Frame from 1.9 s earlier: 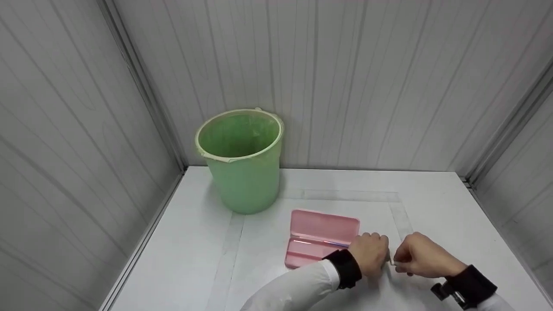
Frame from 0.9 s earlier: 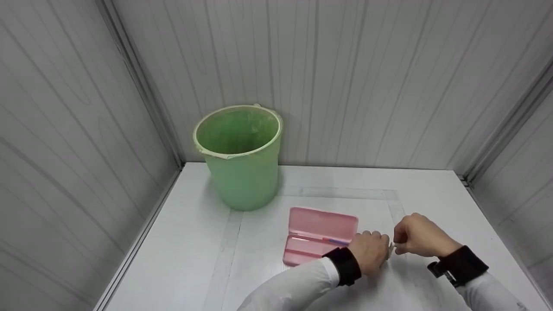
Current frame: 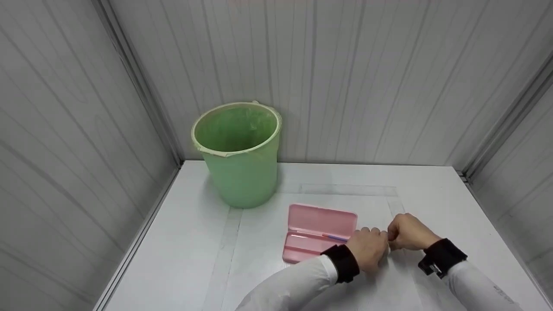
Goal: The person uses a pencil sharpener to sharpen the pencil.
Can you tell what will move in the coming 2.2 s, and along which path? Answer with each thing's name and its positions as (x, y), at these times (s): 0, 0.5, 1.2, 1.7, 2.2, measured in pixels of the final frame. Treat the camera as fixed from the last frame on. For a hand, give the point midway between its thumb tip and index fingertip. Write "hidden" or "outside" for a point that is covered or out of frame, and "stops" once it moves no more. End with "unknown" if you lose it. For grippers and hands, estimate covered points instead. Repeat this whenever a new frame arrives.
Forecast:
right hand: (386, 246) (387, 253) (393, 258) (384, 268) (388, 272)

